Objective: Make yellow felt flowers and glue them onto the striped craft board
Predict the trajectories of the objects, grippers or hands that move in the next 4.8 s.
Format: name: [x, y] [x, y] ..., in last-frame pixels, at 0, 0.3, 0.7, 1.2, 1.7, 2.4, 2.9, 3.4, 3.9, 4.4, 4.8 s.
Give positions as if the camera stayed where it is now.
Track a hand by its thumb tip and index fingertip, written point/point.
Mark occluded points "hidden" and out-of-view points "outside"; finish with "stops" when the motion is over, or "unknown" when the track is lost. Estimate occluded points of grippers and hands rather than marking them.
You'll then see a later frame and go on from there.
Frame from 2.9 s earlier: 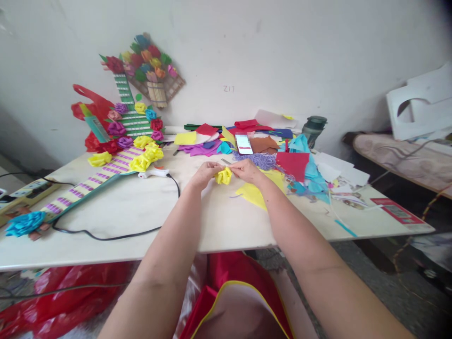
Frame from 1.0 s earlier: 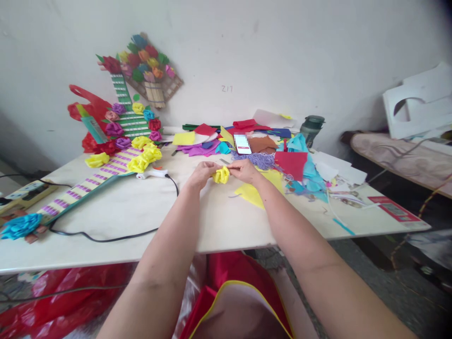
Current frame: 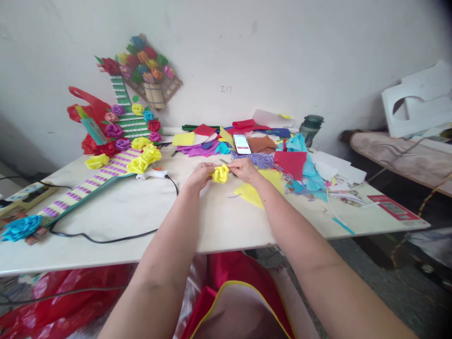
yellow felt flower: [220, 174] [221, 173] [221, 173] [220, 173] [221, 175] [220, 175] [220, 174] [213, 168] [214, 165] [218, 164] [221, 165]
thin wooden stick: [227, 167] [228, 167] [229, 167] [228, 166] [228, 167] [228, 168] [229, 168] [235, 160] stops
left hand: [219, 171]/[222, 169] [218, 170]/[220, 170] [219, 170]/[221, 169] [218, 170]/[221, 169] [218, 170]/[221, 169] [219, 171]/[220, 170] [219, 170]/[220, 170] [210, 166]/[212, 162] [210, 162]/[211, 158] [215, 164]/[216, 158] [211, 154]/[217, 157]
right hand: [229, 169]/[225, 172] [229, 168]/[226, 172] [229, 168]/[226, 171] [230, 168]/[224, 170] [229, 170]/[224, 172] [229, 171]/[226, 175] [229, 169]/[227, 169] [235, 163]/[238, 168] [229, 163]/[233, 170] stops

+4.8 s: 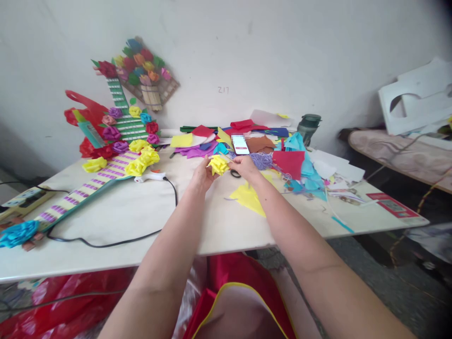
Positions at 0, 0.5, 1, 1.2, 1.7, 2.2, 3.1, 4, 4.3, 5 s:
yellow felt flower: [219, 166] [220, 167] [220, 171] [217, 169] [211, 164] [211, 163] [215, 163] [217, 164] [219, 165] [228, 207]
left hand: [209, 156]/[215, 158] [218, 165]/[218, 155] [220, 173]/[220, 159] [217, 169]/[216, 158] [213, 164]/[210, 159] [212, 162]/[208, 158] [218, 163]/[210, 157] [222, 164]/[216, 160] [215, 156]/[217, 158] [229, 173]/[227, 177]
right hand: [228, 164]/[231, 169] [230, 166]/[231, 170] [229, 166]/[231, 171] [229, 158]/[230, 167] [229, 160]/[228, 166] [227, 163]/[228, 168] [228, 164]/[224, 158] stops

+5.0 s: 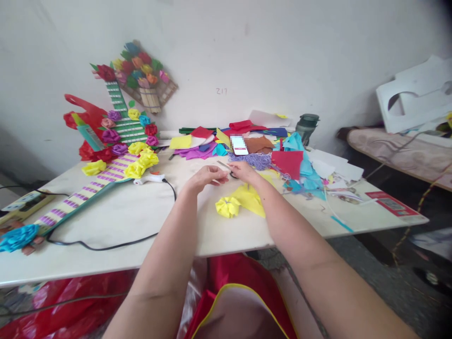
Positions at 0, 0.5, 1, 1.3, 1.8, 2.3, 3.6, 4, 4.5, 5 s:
yellow felt flower: [227, 207] [227, 207] [226, 197] [215, 184] [218, 176] [217, 176] [217, 176] [219, 176] [217, 178] [215, 180]
left hand: [228, 174]/[226, 178] [233, 199]/[236, 188] [228, 206]/[234, 195] [216, 180]/[219, 177] [216, 168]/[221, 168] [214, 169]/[218, 169] [212, 164]/[218, 168] [214, 163]/[220, 168] [217, 165]/[221, 168] [216, 169]/[221, 169]

